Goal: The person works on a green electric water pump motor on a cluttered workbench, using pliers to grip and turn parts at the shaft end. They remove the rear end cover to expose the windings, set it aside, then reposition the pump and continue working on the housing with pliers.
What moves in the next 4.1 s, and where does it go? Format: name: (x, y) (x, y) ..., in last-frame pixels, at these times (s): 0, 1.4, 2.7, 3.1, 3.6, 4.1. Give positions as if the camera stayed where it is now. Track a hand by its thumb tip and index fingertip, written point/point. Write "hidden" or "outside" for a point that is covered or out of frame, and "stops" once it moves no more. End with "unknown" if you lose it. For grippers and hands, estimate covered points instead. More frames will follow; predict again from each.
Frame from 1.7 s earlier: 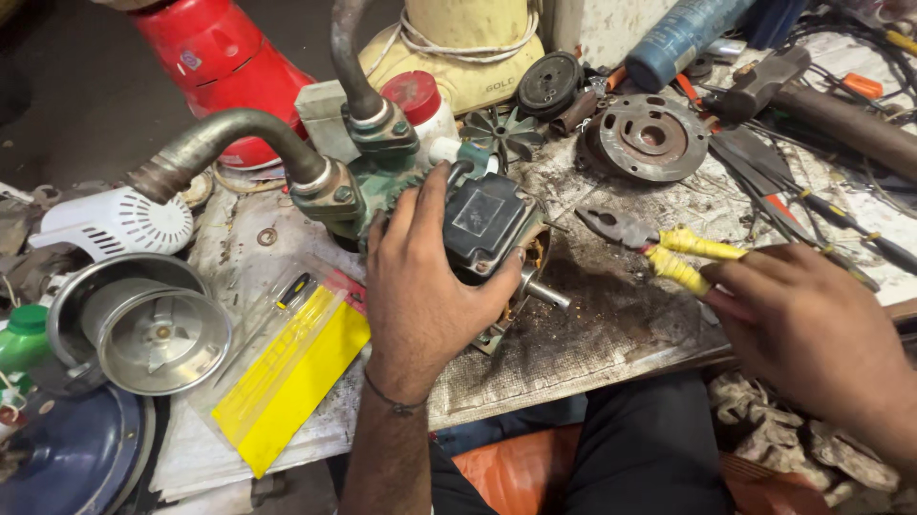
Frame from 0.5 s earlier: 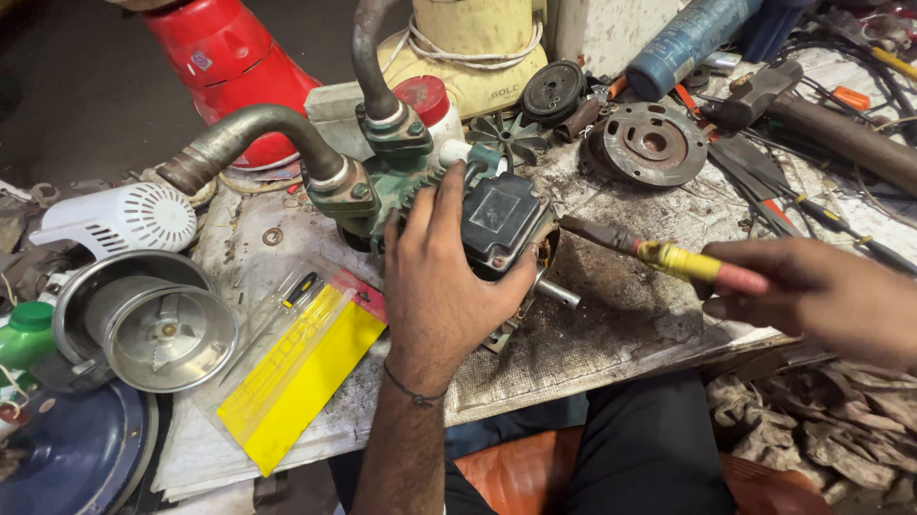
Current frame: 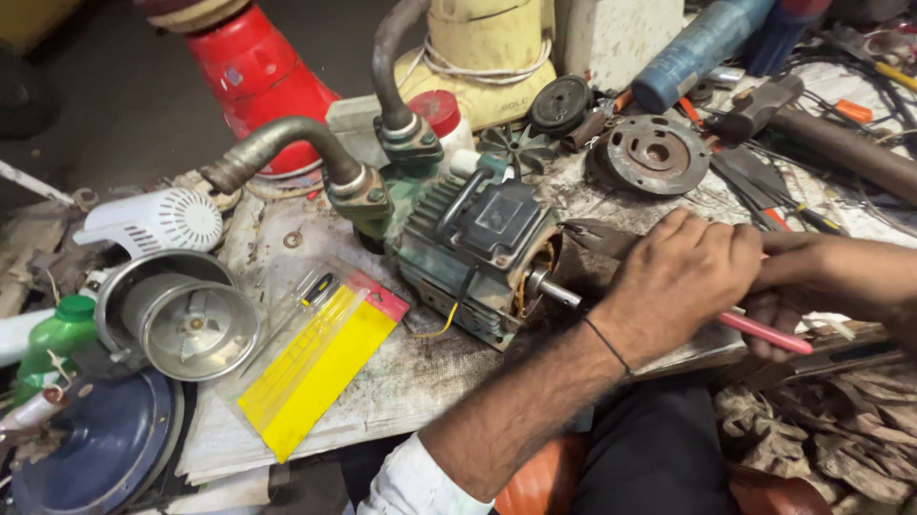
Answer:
pliers with red and yellow handles: (666, 269) (640, 258) (642, 258) (652, 264) (644, 260) (653, 264)
left hand: (732, 258)/(739, 234) (700, 283)/(726, 243) (736, 285)/(736, 262) (716, 269)/(731, 249) (733, 294)/(743, 258) (697, 285)/(721, 255)
right hand: (741, 280)/(725, 278) (732, 323)/(765, 288) (725, 331)/(718, 324) (713, 341)/(786, 216) (723, 327)/(719, 326) (726, 337)/(789, 251)

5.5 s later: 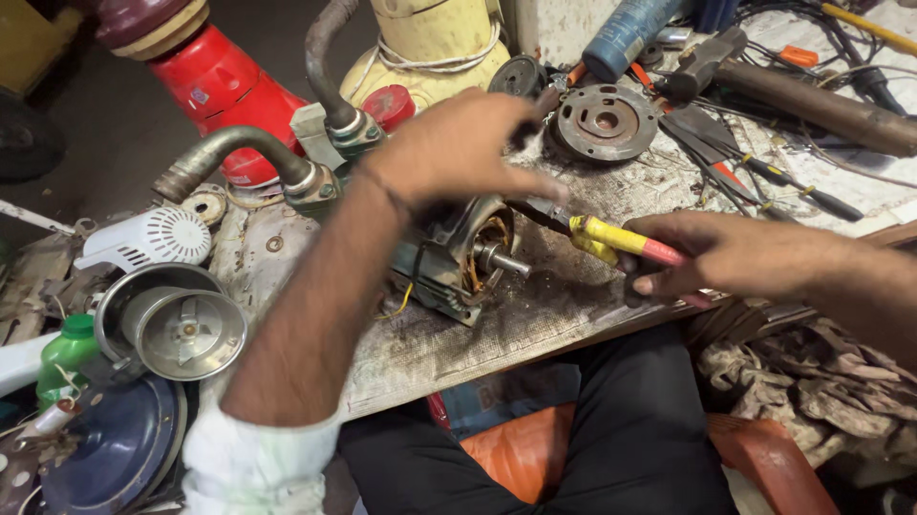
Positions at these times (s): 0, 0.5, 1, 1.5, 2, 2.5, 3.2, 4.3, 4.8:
pliers with red and yellow handles: (609, 239) (630, 239) (640, 236) (645, 238) (641, 233) (645, 241) (633, 231) (627, 227) (627, 225)
left hand: (551, 192)/(527, 137) (542, 142)/(481, 182) (555, 142)/(511, 170) (556, 144)/(513, 171) (558, 146)/(503, 172) (560, 149)/(501, 175) (559, 153)/(494, 178) (555, 141)/(509, 175) (557, 141)/(507, 173)
right hand: (641, 291)/(627, 266) (699, 299)/(651, 259) (714, 299)/(653, 246) (716, 296)/(689, 219) (691, 277)/(673, 188) (707, 294)/(681, 251) (683, 278)/(665, 196) (701, 276)/(649, 244) (710, 286)/(673, 245)

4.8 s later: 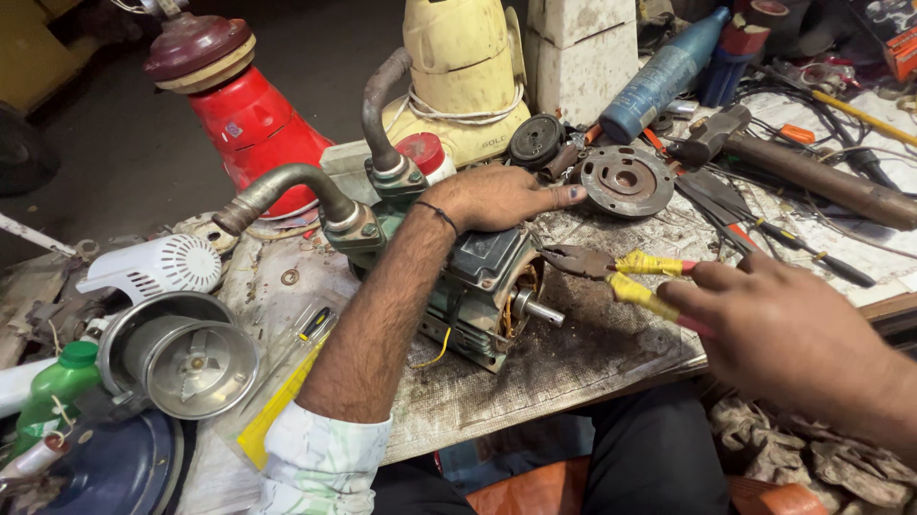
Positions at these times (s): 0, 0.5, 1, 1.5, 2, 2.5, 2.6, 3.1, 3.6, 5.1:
right hand: (724, 342)/(686, 299) (720, 330)/(676, 292) (692, 333)/(674, 297) (711, 339)/(670, 295) (731, 347)/(680, 299) (727, 333)/(677, 293) (708, 335)/(675, 297) (733, 337)/(673, 280) (734, 338)/(680, 291) (696, 339)/(674, 291)

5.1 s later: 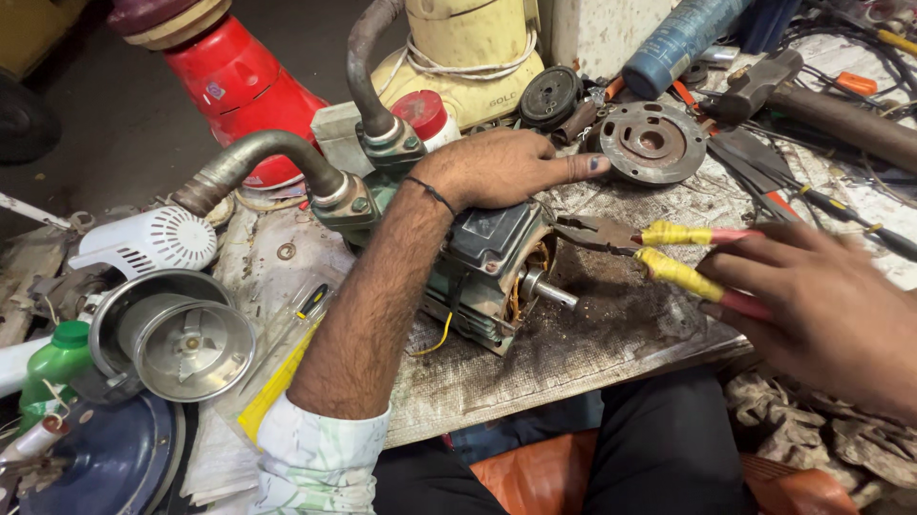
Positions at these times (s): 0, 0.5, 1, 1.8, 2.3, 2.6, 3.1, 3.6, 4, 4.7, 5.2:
pliers with red and yellow handles: (673, 253) (671, 249) (672, 244) (690, 231) (648, 211) (631, 167) (603, 188) (513, 197) (511, 230) (509, 218) (559, 202)
green water pump motor: (447, 235) (448, 233) (448, 232) (447, 235) (450, 229) (459, 224) (470, 222) (467, 218) (461, 223) (450, 228) (451, 231)
left hand: (599, 168)/(531, 198) (598, 167)/(529, 199) (599, 168)/(529, 201) (600, 170)/(538, 202) (594, 175)/(545, 211) (597, 164)/(549, 206) (597, 115)/(588, 152) (560, 114)/(576, 125) (563, 113)/(578, 119) (551, 119)/(565, 120) (567, 120)/(571, 136)
right hand: (720, 316)/(698, 265) (758, 314)/(704, 266) (757, 296)/(700, 253) (732, 284)/(714, 229) (656, 212)/(669, 177) (640, 93)/(637, 59) (610, 169)/(719, 36) (465, 183)/(561, 81) (440, 221)/(493, 199) (441, 218)/(485, 163) (521, 186)/(538, 106)

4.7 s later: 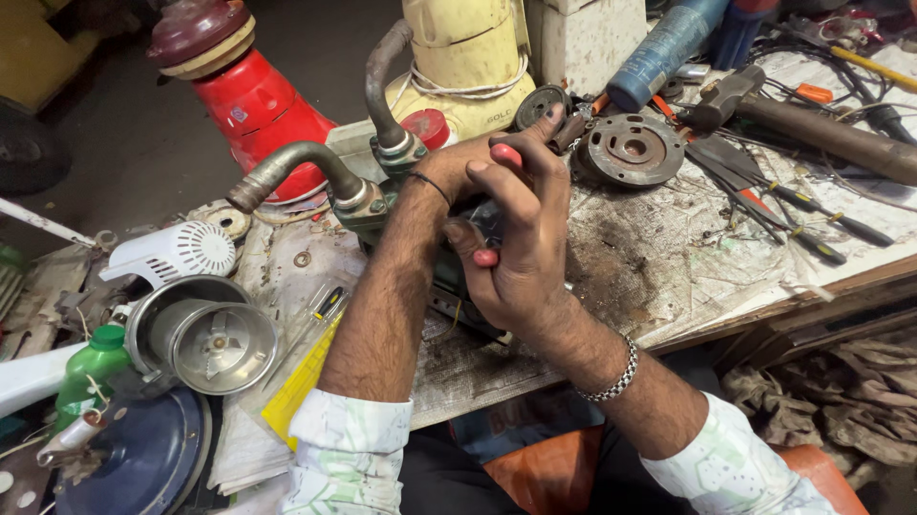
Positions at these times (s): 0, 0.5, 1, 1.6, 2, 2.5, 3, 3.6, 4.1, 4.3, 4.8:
pliers with red and yellow handles: (509, 215) (552, 196) (629, 152) (534, 140) (579, 170) (532, 262) (531, 272) (503, 265) (505, 258) (512, 252) (512, 237)
left hand: (544, 132)/(556, 133) (558, 131)/(562, 147) (581, 193)/(582, 187) (554, 201)/(553, 164) (558, 187)/(561, 180) (562, 175)/(561, 187) (565, 156)/(552, 184) (564, 133)/(546, 181) (561, 135)/(553, 165) (559, 136)/(552, 159) (546, 163)/(562, 137)
right hand: (449, 217)/(487, 167) (518, 183)/(530, 116) (724, 11)/outside (495, 93)/(541, 16) (553, 135)/(586, 92) (462, 289)/(525, 291) (442, 328)/(505, 321) (420, 322)/(476, 302) (435, 312)/(499, 292) (448, 308)/(494, 282) (446, 268)/(511, 173)

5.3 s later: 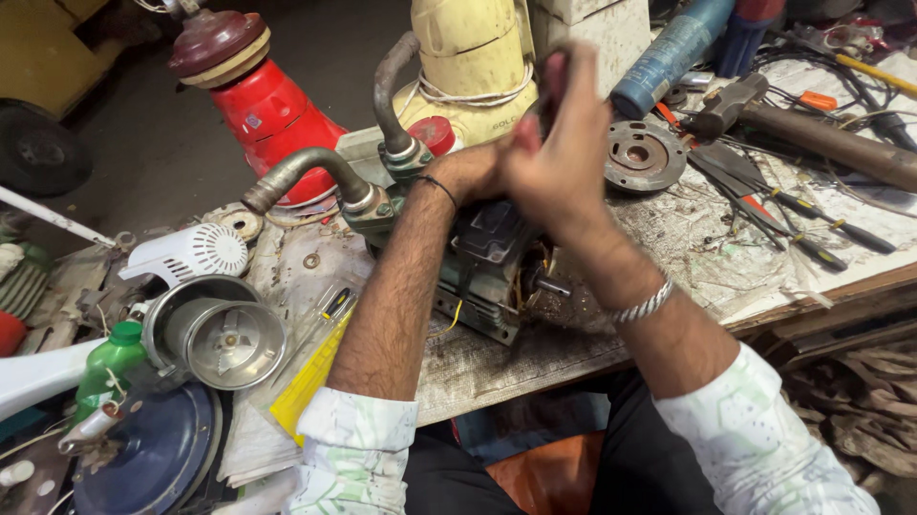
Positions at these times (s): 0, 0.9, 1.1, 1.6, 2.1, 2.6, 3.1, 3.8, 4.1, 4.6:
pliers with red and yellow handles: (545, 164) (566, 159) (509, 239) (556, 159) (569, 160) (562, 162) (538, 190) (568, 159) (510, 233) (575, 155)
left hand: (540, 163)/(549, 168) (530, 176)/(546, 173) (525, 189)/(553, 175) (543, 171)/(565, 167) (531, 177)/(538, 177) (551, 177)/(560, 175) (543, 192)/(559, 177) (552, 179)/(562, 179) (541, 191)/(558, 184) (548, 183)/(558, 187)
right hand: (520, 132)/(550, 75) (535, 81)/(568, 32) (486, 205)/(511, 135) (520, 109)/(569, 57) (533, 85)/(574, 33) (526, 105)/(561, 59) (524, 163)/(549, 105) (537, 92)/(570, 51) (495, 205)/(517, 148) (551, 76)/(579, 40)

